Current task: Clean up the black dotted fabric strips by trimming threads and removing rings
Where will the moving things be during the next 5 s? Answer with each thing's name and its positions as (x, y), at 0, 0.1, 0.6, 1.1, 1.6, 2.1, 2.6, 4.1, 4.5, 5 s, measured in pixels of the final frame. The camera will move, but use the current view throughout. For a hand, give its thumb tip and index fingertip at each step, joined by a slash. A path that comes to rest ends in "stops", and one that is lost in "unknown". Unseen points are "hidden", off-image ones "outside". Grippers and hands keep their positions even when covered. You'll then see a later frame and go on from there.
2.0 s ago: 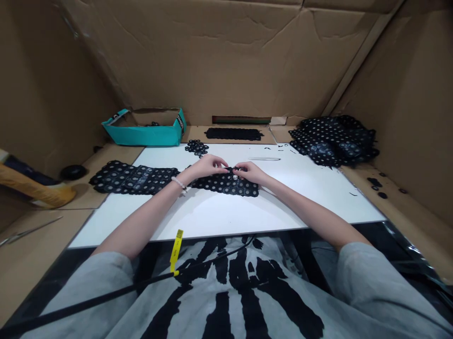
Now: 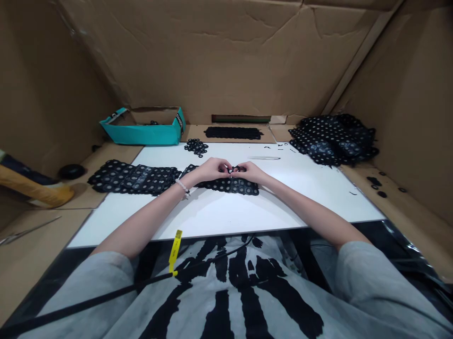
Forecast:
left hand: (231, 177)/(232, 172) (229, 176)/(230, 170) (223, 169)/(225, 163) (204, 153)/(203, 151) (226, 165)/(226, 168) (235, 170)/(230, 170) (234, 171)/(232, 170) (232, 177)/(228, 180) (225, 171)/(220, 175) (196, 147)/(194, 151)

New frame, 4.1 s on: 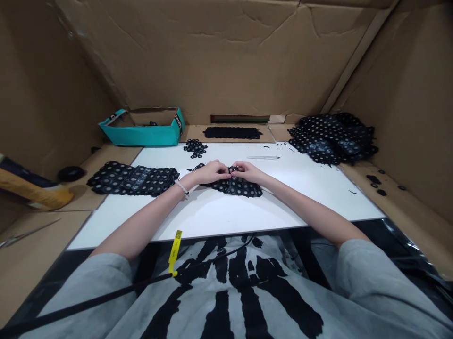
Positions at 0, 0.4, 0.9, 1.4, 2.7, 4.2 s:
black perforated strip: (231, 185) (229, 182) (226, 181) (227, 181) (221, 184) (223, 183)
left hand: (231, 177)/(227, 180) (225, 171)/(220, 175) (195, 148)/(193, 152) (222, 164)/(224, 164) (198, 156)/(199, 155) (214, 164)/(218, 161)
right hand: (231, 175)/(231, 172) (231, 177)/(234, 172) (234, 178)/(237, 174) (231, 175)/(236, 172) (222, 173)/(227, 174) (223, 175)/(225, 172)

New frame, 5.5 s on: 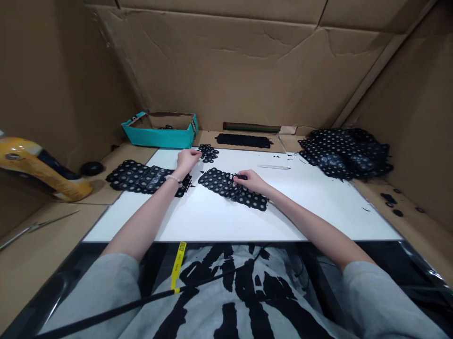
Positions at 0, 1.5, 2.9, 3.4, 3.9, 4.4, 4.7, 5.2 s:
left hand: (200, 155)/(200, 153) (230, 177)/(228, 178) (230, 176)/(229, 175) (235, 178)/(233, 173) (209, 157)/(207, 155) (222, 162)/(224, 158) (232, 180)/(230, 170) (209, 159)/(208, 161)
right hand: (233, 179)/(236, 185) (234, 176)/(235, 178) (243, 182)/(236, 180) stops

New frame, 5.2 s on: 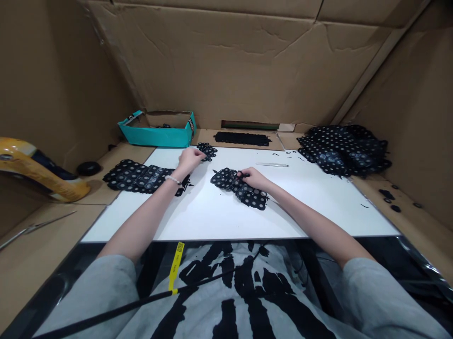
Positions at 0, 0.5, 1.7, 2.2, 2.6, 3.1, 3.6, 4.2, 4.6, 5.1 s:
left hand: (208, 158)/(207, 159) (220, 160)/(224, 154) (228, 172)/(228, 172) (199, 154)/(199, 151) (226, 171)/(222, 172) (235, 179)/(229, 180) (211, 162)/(210, 166) (225, 165)/(227, 165) (232, 179)/(228, 178) (228, 176)/(228, 174)
right hand: (244, 181)/(235, 180) (243, 181)/(234, 182) (232, 178)/(237, 183) (233, 180)/(236, 184) (233, 177)/(235, 180) (233, 175)/(235, 178) (234, 177)/(236, 180) stops

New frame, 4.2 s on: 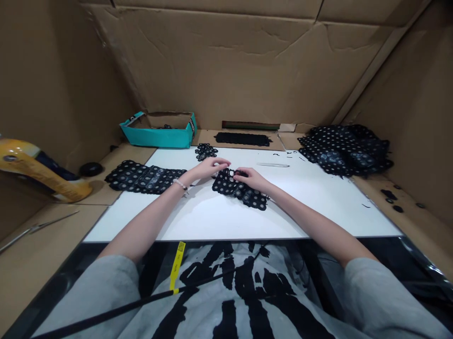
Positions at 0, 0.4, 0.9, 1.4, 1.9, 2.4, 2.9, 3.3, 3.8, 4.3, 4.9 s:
left hand: (226, 165)/(228, 165) (232, 179)/(229, 179) (229, 176)/(229, 174) (218, 165)/(217, 167) (199, 154)/(200, 146) (230, 174)/(228, 167) (230, 177)/(230, 175) (197, 153)/(196, 152) (205, 155)/(207, 150) (231, 175)/(227, 175) (224, 169)/(221, 169)

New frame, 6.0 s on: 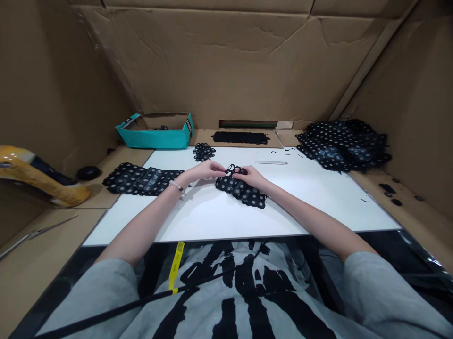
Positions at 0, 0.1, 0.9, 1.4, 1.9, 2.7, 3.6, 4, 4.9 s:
left hand: (226, 176)/(226, 176) (225, 174)/(226, 174) (192, 151)/(193, 151) (206, 157)/(207, 156) (196, 165)/(197, 165) (224, 171)/(226, 171) (222, 166)/(221, 171) (201, 152)/(201, 154) (226, 167)/(227, 165)

